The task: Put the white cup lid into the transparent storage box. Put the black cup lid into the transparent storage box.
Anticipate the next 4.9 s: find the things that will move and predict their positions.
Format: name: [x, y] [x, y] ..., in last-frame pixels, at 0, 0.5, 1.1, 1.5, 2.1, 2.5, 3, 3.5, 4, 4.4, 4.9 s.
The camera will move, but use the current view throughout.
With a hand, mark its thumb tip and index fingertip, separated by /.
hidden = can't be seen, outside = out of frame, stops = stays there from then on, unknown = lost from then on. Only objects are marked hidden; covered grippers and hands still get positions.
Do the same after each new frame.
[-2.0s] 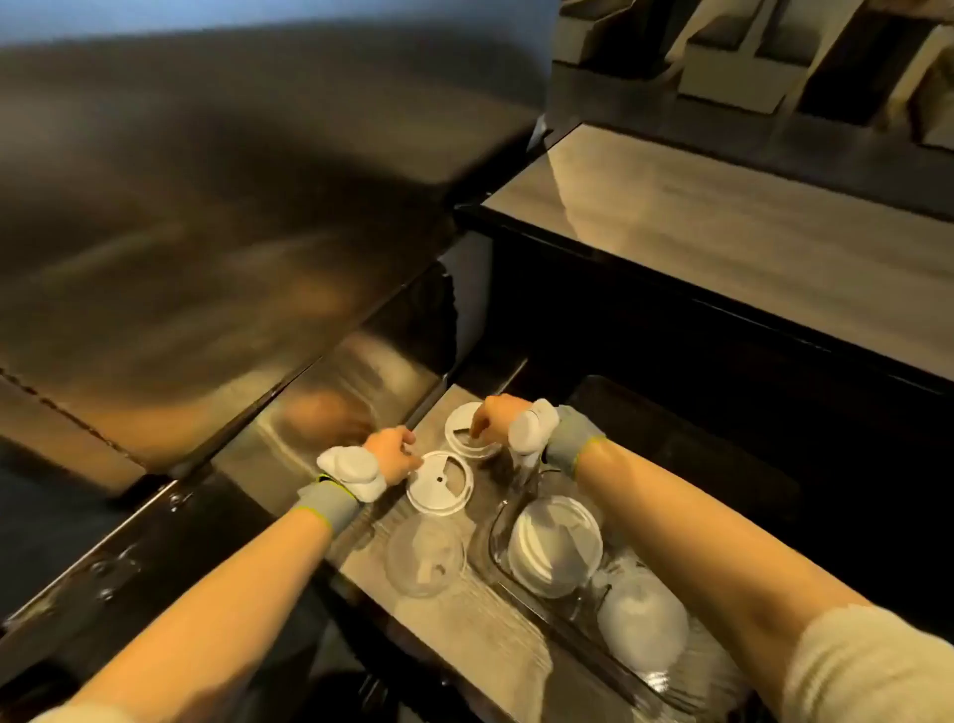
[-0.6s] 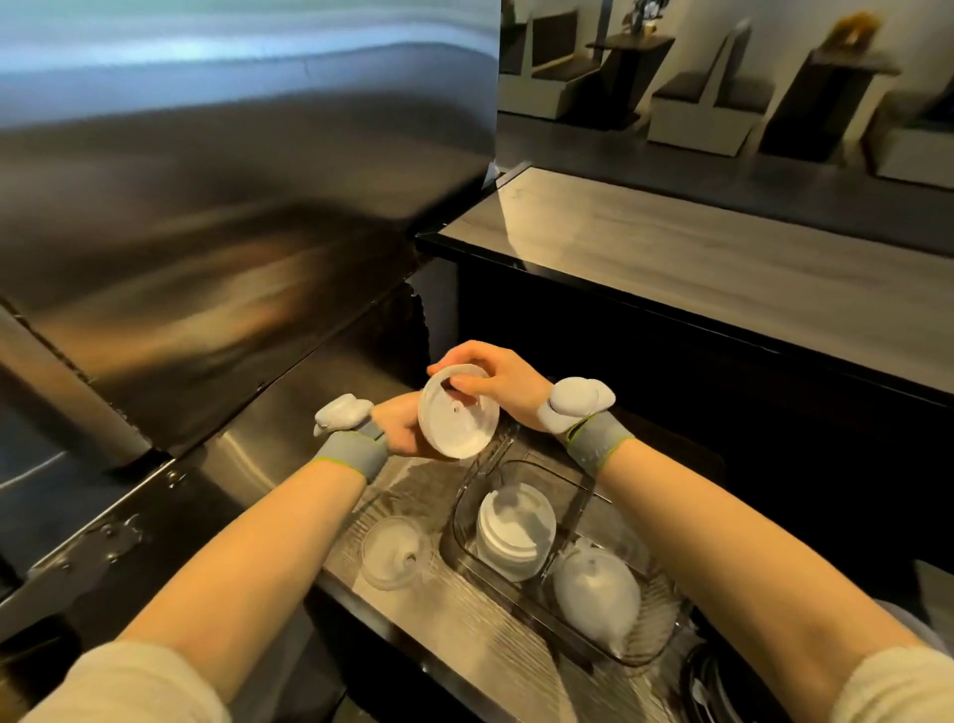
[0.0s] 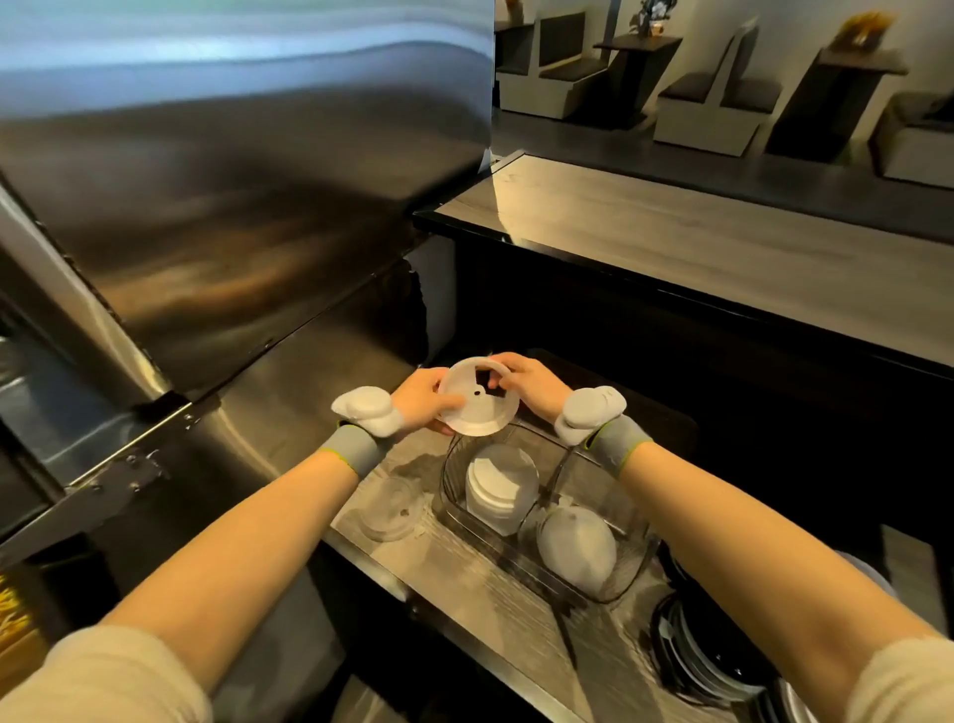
white cup lid: [477, 400] [501, 463] hidden hidden hidden hidden hidden hidden hidden hidden hidden
white cup lid: [479, 395] [502, 453] [503, 463] stops
translucent gray cup lid: [388, 508] [388, 508] [388, 508] [388, 508] [389, 498] [479, 395] [616, 513] [581, 542] stops
left hand: [466, 400]/[473, 390] [473, 459]/[491, 435] [421, 424]/[440, 418] [357, 509]/[354, 525] unknown
right hand: [499, 383]/[481, 366] [525, 475]/[507, 454] [486, 442]/[494, 446] [403, 455]/[389, 437] [400, 444]/[406, 441] [485, 363]/[497, 373] [608, 463]/[603, 456] [639, 450]/[629, 451] [748, 446]/[733, 446] [762, 485]/[769, 477] unknown

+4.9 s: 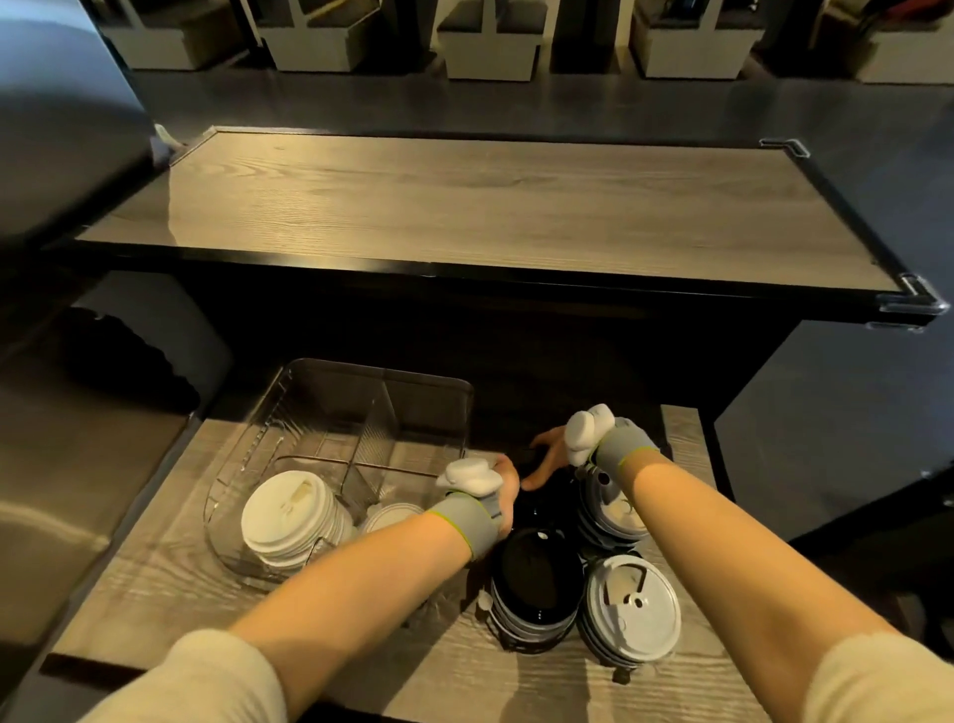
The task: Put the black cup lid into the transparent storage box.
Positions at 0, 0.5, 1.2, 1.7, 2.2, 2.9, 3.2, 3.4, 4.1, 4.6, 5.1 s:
stack of mixed cup lids: [527, 484] [530, 476] [527, 402] [412, 396] [345, 383] [216, 359] [237, 361] [245, 370] [267, 382] [292, 377] [321, 401]
black cup lid: [528, 471] [530, 459] [527, 386] [395, 383] [308, 342] [270, 390] [300, 423] [298, 426] hidden hidden hidden
translucent gray cup lid: hidden hidden hidden hidden [346, 355] [221, 342] [243, 345] [253, 354] [263, 330] [362, 464] [402, 544]
black cup lid: hidden hidden hidden hidden hidden hidden hidden hidden [258, 371] [287, 362] [316, 388]

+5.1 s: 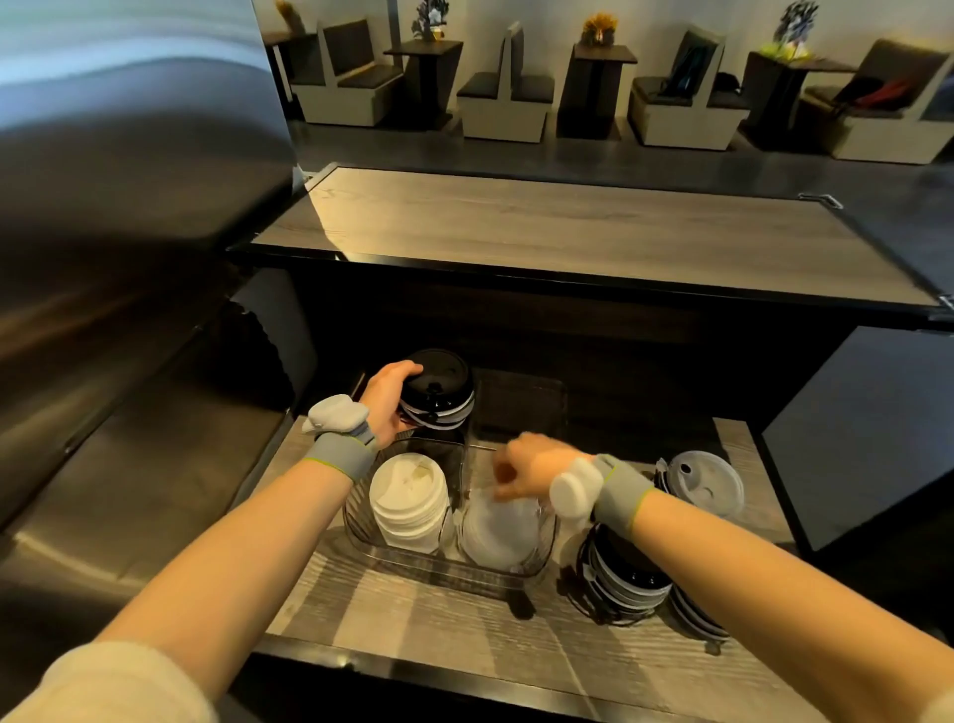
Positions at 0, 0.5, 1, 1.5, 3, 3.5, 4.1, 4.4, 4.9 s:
stack of mixed cup lids: [437, 392] [435, 386] [411, 378] [354, 359] [417, 376] [428, 389] [419, 379] [437, 384] [440, 398]
black cup lid: [437, 379] [435, 367] [427, 349] [431, 393] hidden hidden hidden hidden hidden
white cup lid: hidden hidden hidden [350, 342] [504, 417] [496, 459] stops
translucent gray cup lid: hidden hidden hidden hidden [422, 366] [432, 379] [465, 408] [482, 492] [493, 523]
black cup lid: hidden hidden hidden hidden hidden hidden [420, 372] [438, 377] [442, 389]
left hand: [419, 368]/[422, 367] [405, 337]/[438, 353] [394, 350]/[417, 347] [324, 341]/[343, 334] [397, 347]/[411, 347] [411, 353]/[427, 357] [404, 357]/[415, 360] [419, 359]/[427, 362] [420, 362]/[429, 357]
right hand: [493, 494]/[500, 481] [422, 382]/[435, 331] [413, 363]/[431, 322] [426, 405]/[438, 372] [492, 420]/[515, 397] [433, 382]/[448, 352] [451, 424]/[455, 393] [474, 516]/[470, 469] [451, 404]/[482, 407]

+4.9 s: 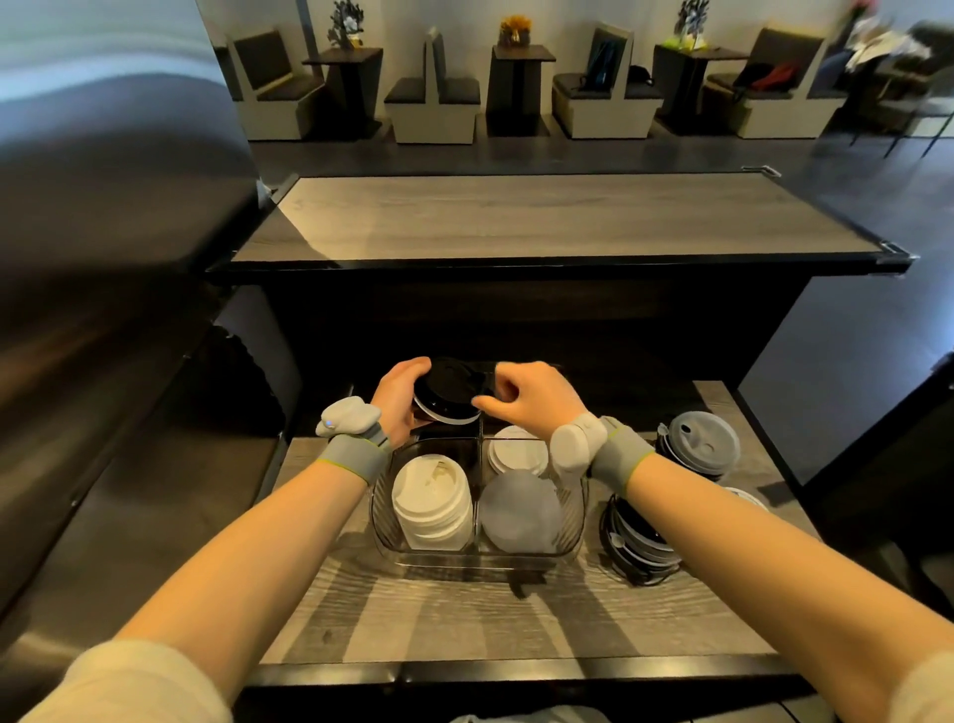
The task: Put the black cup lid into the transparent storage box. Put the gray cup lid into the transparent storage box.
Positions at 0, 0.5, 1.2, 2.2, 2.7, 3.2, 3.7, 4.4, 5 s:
stack of mixed cup lids: [449, 395] [438, 384] [383, 361] hidden hidden hidden hidden hidden hidden
black cup lid: [449, 386] [438, 372] [439, 360] hidden hidden hidden hidden hidden hidden
white cup lid: hidden hidden [385, 350] [482, 383] [517, 448] stops
black cup lid: hidden hidden [379, 378] [430, 390] [444, 390] [459, 383] [437, 424] hidden hidden
left hand: [425, 362]/[430, 357] [414, 347]/[429, 346] [347, 361]/[351, 344] [424, 363]/[429, 345] [446, 371]/[427, 353] [395, 331]/[399, 330] [361, 354]/[369, 355] [608, 355]/[613, 362] [691, 422]/[671, 445]
right hand: [469, 397]/[500, 396] [420, 390]/[429, 339] [431, 354]/[438, 337] [472, 397]/[479, 361] [496, 387]/[505, 382] [449, 403]/[451, 361] [433, 437]/[433, 404] [661, 371]/[661, 373] [691, 430]/[684, 441]

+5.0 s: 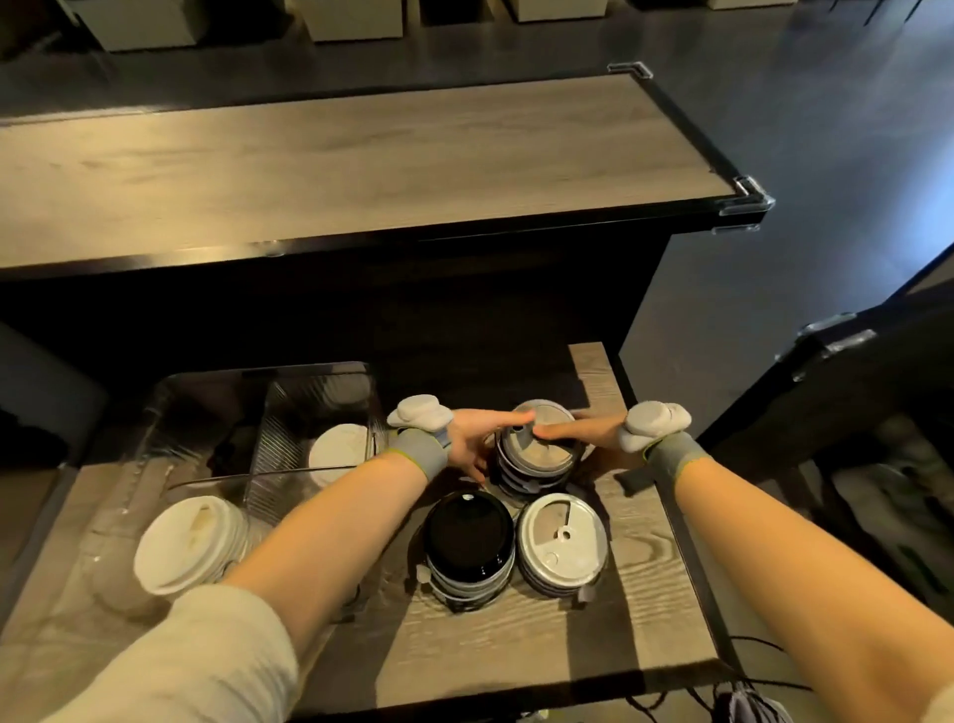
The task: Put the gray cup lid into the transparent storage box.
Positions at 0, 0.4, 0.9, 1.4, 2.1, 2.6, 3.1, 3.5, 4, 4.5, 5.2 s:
stack of mixed cup lids: [537, 449] [533, 438] [514, 389] [364, 391] [196, 396] [163, 420] [149, 443] [167, 452] [126, 443] [55, 399] [82, 416]
translucent gray cup lid: [540, 434] [535, 420] [515, 363] [369, 355] [196, 325] [254, 373] [316, 540] [323, 545] stops
black cup lid: hidden hidden hidden hidden [208, 360] [180, 381] [160, 398] [168, 418] [126, 370] [179, 416] hidden
white cup lid: hidden hidden hidden hidden hidden hidden hidden hidden [151, 404] [68, 370] [105, 381]
left hand: [531, 415]/[521, 436] [531, 402]/[536, 429] [512, 347]/[523, 381] [349, 365]/[362, 358] [143, 339]/[217, 344] [162, 385]/[174, 393] [140, 405]/[154, 417] [149, 416]/[179, 399] [75, 379]/[153, 377] [39, 380]/[52, 362] [78, 380]/[80, 363]
right hand: [527, 427]/[537, 429] [519, 412]/[527, 427] [509, 354]/[505, 373] [347, 344]/[370, 337] [167, 332]/[193, 297] [230, 388]/[240, 364] [310, 583]/[288, 516] [133, 463]/[150, 375] [110, 377]/[154, 334] [175, 420]/[197, 378] [91, 379]/[129, 343]

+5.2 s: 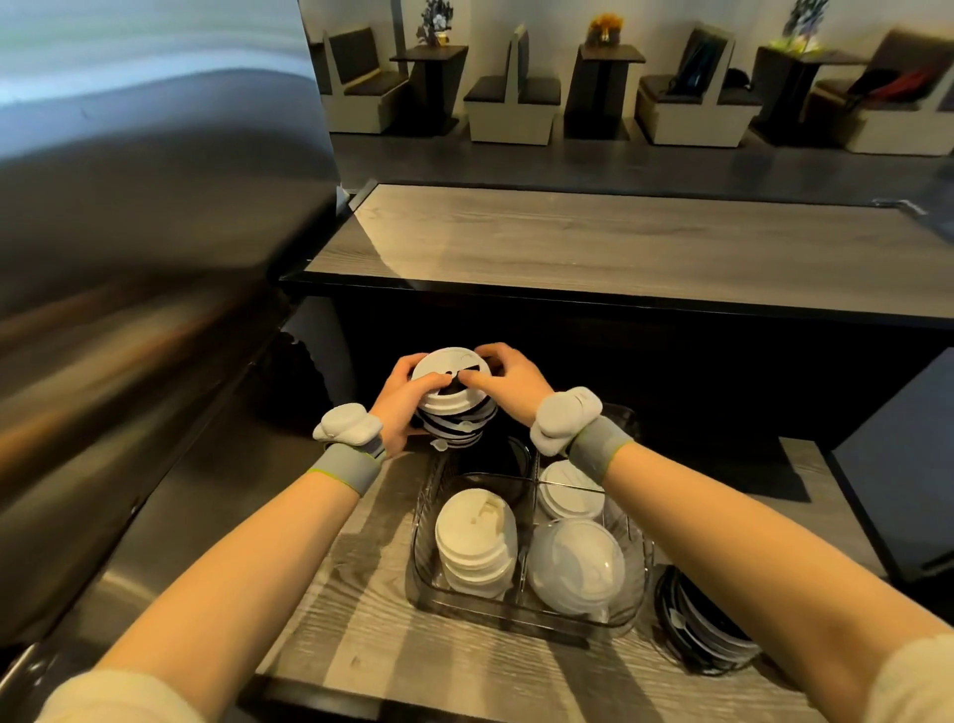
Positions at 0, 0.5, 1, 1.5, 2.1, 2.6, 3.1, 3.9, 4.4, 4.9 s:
stack of mixed cup lids: [455, 400] [461, 430] [420, 414] [437, 415] [473, 409] [454, 413] [412, 391] [509, 437] [511, 442] [528, 446]
white cup lid: [452, 377] [463, 398] [480, 506] [469, 516] stops
black cup lid: hidden hidden [413, 396] [433, 398] [474, 391] [477, 379] [479, 441] hidden hidden hidden
translucent gray cup lid: hidden hidden hidden hidden hidden [446, 397] [411, 374] [546, 416] [591, 576] [594, 577]
left hand: [444, 372]/[438, 360] [418, 389]/[453, 393] [392, 399]/[381, 386] [412, 395]/[408, 381] [432, 362]/[463, 368] [428, 366]/[447, 376] [391, 365]/[392, 358] [495, 399]/[495, 392] [491, 422]/[479, 405] [512, 415]/[510, 394]
right hand: [464, 373]/[475, 352] [482, 389]/[492, 379] [490, 487]/[489, 478] [486, 488]/[487, 459] [498, 373]/[503, 365] [454, 390]/[469, 344] [470, 466]/[477, 417] [534, 426]/[546, 382] [592, 596]/[568, 528] [526, 456]/[531, 396]

